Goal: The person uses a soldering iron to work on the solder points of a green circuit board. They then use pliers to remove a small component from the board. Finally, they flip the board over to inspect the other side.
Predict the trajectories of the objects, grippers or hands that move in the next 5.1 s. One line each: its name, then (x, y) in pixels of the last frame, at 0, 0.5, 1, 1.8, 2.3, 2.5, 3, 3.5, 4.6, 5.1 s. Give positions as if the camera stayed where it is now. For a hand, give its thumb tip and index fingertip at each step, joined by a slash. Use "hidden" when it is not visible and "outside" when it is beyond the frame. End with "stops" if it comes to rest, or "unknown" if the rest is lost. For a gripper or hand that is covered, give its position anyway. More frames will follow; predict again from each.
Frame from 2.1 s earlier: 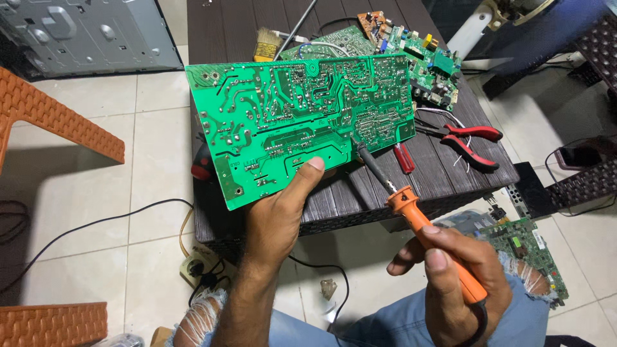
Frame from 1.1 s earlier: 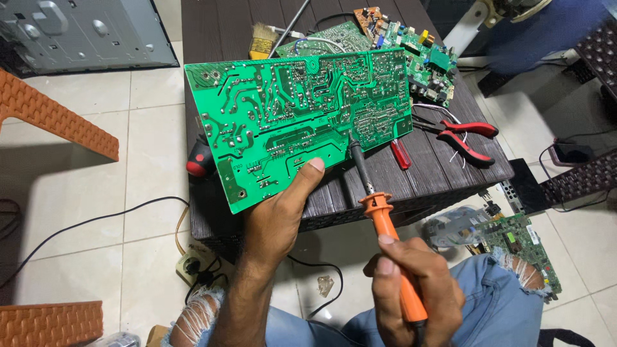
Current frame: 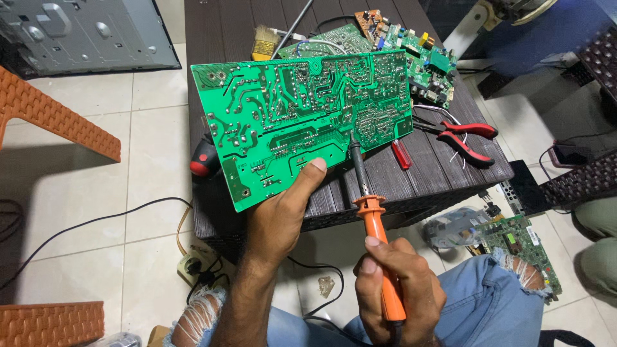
large green circuit board: (308, 120) (309, 119) (316, 120) (331, 124) (325, 124) (327, 125) (326, 126) (326, 125) stops
orange soldering iron: (373, 224) (387, 219) (550, 133) (476, 111) (471, 103) (470, 99) (468, 90) (466, 87) (460, 179) (482, 205)
left hand: (317, 160)/(316, 138) (317, 160)/(311, 134) (316, 160)/(304, 130) (321, 166)/(316, 133) (322, 166)/(313, 134) stops
right hand: (371, 262)/(373, 245) (394, 255)/(396, 238) (604, 163)/(576, 162) (546, 76)/(518, 93) (532, 61)/(508, 81) (526, 52)/(506, 72) (516, 44)/(502, 65) (510, 42)/(494, 62) (497, 209)/(477, 192) (512, 244)/(489, 219)

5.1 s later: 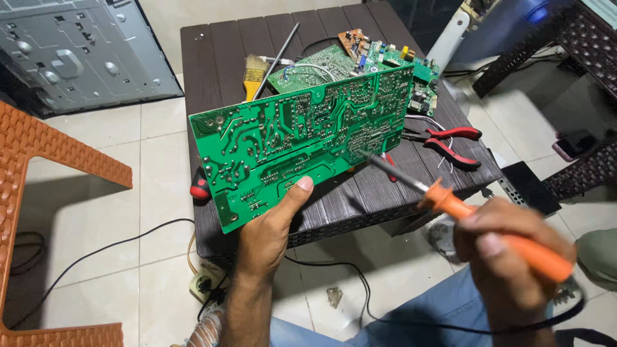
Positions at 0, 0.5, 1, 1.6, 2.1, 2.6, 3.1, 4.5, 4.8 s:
large green circuit board: (305, 141) (307, 140) (308, 139) (310, 142) (316, 142) (310, 141) (303, 139) (295, 137) (292, 138)
orange soldering iron: (455, 207) (454, 156) (448, 149) (446, 146) (443, 158) (403, 213) (381, 235) (385, 226) (392, 219)
right hand: (482, 243)/(464, 220) (508, 138)/(478, 150) (498, 125)/(473, 139) (499, 117)/(470, 135) (484, 147)/(456, 157) (412, 250)/(394, 237) (375, 276)/(365, 254) (383, 265)/(373, 244) (397, 254)/(388, 231)

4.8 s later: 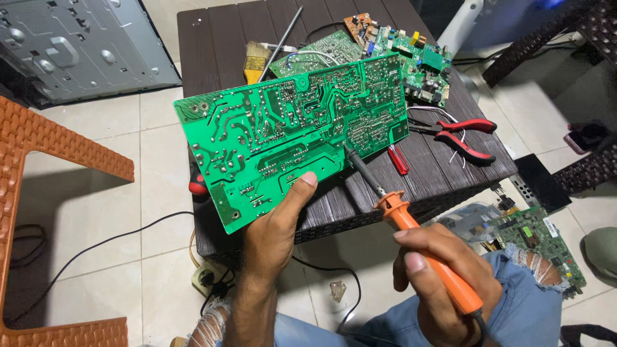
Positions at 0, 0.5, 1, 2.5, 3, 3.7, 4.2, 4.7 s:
large green circuit board: (297, 133) (297, 132) (297, 134) (297, 135) (299, 134) (321, 135) stops
orange soldering iron: (405, 222) (409, 219) (402, 225) (391, 230) (424, 211) (509, 159) (472, 138) (466, 131)
right hand: (411, 259)/(400, 234) (420, 252)/(410, 232) (406, 260)/(396, 240) (384, 262)/(376, 252) (438, 246)/(423, 231) (616, 137)/(538, 155) (540, 100)/(497, 129) (524, 89)/(490, 121)

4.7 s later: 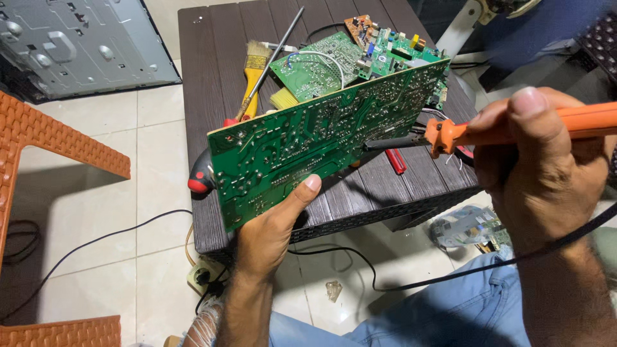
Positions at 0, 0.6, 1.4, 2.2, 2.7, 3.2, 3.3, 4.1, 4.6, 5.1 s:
large green circuit board: (322, 137) (320, 137) (321, 136) (298, 126) (297, 128) (301, 133) (300, 135) (313, 140) stops
orange soldering iron: (463, 134) (460, 126) (451, 146) (415, 230) (392, 226) (377, 232) (373, 235) (386, 237) (427, 208) (449, 190)
left hand: (315, 179)/(302, 150) (315, 179)/(303, 150) (315, 179)/(302, 149) (306, 170)/(291, 145) (306, 170)/(295, 148) (310, 174)/(300, 149) (311, 175)/(305, 150) (316, 184)/(312, 159) (316, 183)/(305, 153) (316, 182)/(302, 151)
right hand: (520, 94)/(487, 125) (506, 79)/(487, 114) (478, 121)/(460, 150) (414, 265)/(404, 244) (388, 258)/(377, 242) (367, 265)/(357, 252) (360, 268)/(351, 254) (377, 270)/(364, 261) (443, 236)/(422, 228) (483, 206)/(463, 200)

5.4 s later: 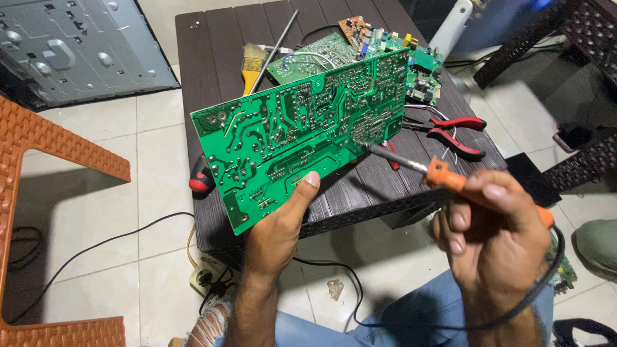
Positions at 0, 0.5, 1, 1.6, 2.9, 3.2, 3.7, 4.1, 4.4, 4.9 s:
large green circuit board: (306, 132) (294, 129) (293, 130) (293, 132) (297, 134) (297, 133) (297, 133) stops
orange soldering iron: (455, 183) (414, 204) (408, 203) (402, 207) (373, 227) (370, 227) (382, 225) (402, 201) (553, 226) (441, 324)
left hand: (313, 175)/(304, 148) (307, 169)/(291, 144) (306, 170)/(295, 148) (306, 170)/(293, 145) (309, 173)/(304, 152) (309, 173)/(304, 151) (310, 174)/(301, 151) (307, 172)/(296, 150) (303, 167)/(291, 148) (303, 169)/(284, 147)
right hand: (487, 192)/(471, 191) (431, 236)/(417, 224) (424, 237)/(411, 225) (414, 233)/(403, 223) (366, 255)/(355, 245) (362, 256)/(352, 244) (383, 250)/(373, 240) (423, 221)/(414, 212) (507, 284)/(561, 228) outside/(409, 325)

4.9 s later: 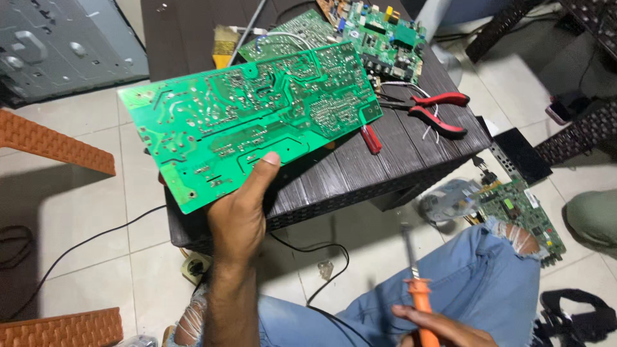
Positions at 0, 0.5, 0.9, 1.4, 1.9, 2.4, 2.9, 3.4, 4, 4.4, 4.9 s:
large green circuit board: (258, 118) (259, 118) (259, 116) (262, 118) (257, 112) (251, 107) (249, 110) (244, 112) (244, 113) (243, 108) (251, 118)
orange soldering iron: (422, 304) (355, 212) (348, 211) (346, 211) (355, 216) (355, 216) (355, 216) (355, 216) (355, 216) (355, 216) hidden
small red screwdriver: (370, 139) (370, 139) (370, 139) (370, 139) (370, 139) (374, 142) (467, 199) (387, 154) (382, 151) stops
red and black pliers: (424, 108) (424, 108) (424, 108) (424, 108) (424, 108) (424, 108) (424, 108) (424, 108) (419, 111) (452, 167) (337, 201)
left hand: (271, 157)/(252, 135) (275, 151)/(251, 131) (273, 154)/(252, 133) (274, 155)/(246, 130) (262, 153)/(230, 125) (251, 150)/(219, 125) (254, 150)/(217, 120) (246, 152)/(206, 124) (248, 156)/(211, 125) (239, 160)/(197, 129) (244, 173)/(198, 136)
right hand: (416, 339)/(393, 306) (361, 228)/(360, 220) (345, 217)/(349, 211) (342, 215)/(351, 212) (357, 243)/(360, 247) (372, 150)/(390, 150) (443, 206)/(422, 182) (373, 161)/(382, 133) (416, 119)/(419, 101) (475, 156)/(425, 144) (340, 181)/(303, 206)

